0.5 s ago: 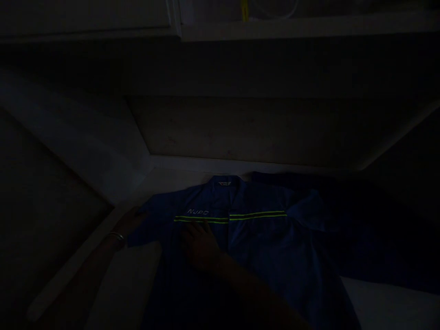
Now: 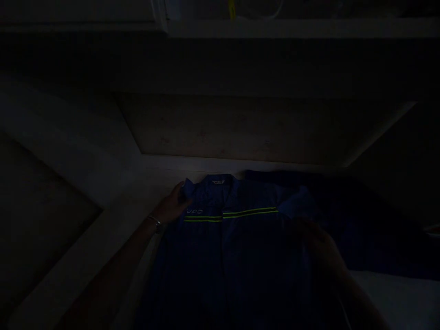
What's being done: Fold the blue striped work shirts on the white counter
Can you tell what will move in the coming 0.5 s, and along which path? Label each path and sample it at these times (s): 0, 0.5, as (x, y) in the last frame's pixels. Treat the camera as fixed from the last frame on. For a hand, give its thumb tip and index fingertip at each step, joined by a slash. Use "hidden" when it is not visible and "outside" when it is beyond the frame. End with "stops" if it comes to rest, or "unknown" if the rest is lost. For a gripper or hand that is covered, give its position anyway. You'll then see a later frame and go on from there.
left hand: (189, 197)/(181, 182) (196, 212)/(192, 202)
right hand: (298, 223)/(294, 220) (305, 201)/(308, 206)

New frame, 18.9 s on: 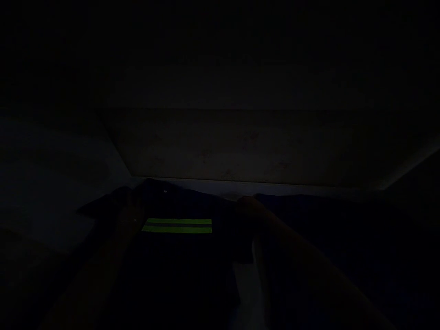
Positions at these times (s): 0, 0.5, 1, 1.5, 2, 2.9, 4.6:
blue work shirt with thin green stripes: (337, 252) (337, 252) (337, 252) (337, 252) (337, 252) (344, 268) outside
dark blue work shirt with wide reflective stripe: (175, 266) (137, 315) outside outside outside (200, 320) (200, 320)
left hand: (141, 210)/(147, 204) outside outside unknown
right hand: (237, 207)/(237, 205) (235, 312)/(227, 310) outside/(196, 321) outside unknown

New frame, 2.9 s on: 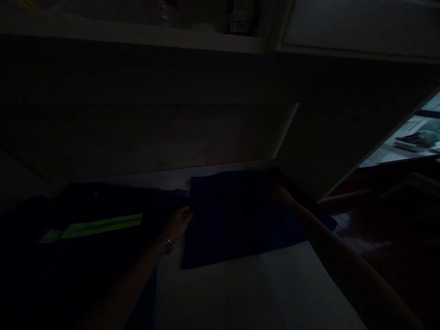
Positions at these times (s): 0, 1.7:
blue work shirt with thin green stripes: (241, 215) (276, 270)
left hand: (192, 213)/(191, 209) outside
right hand: (265, 191)/(263, 187) (406, 312)/(399, 310)

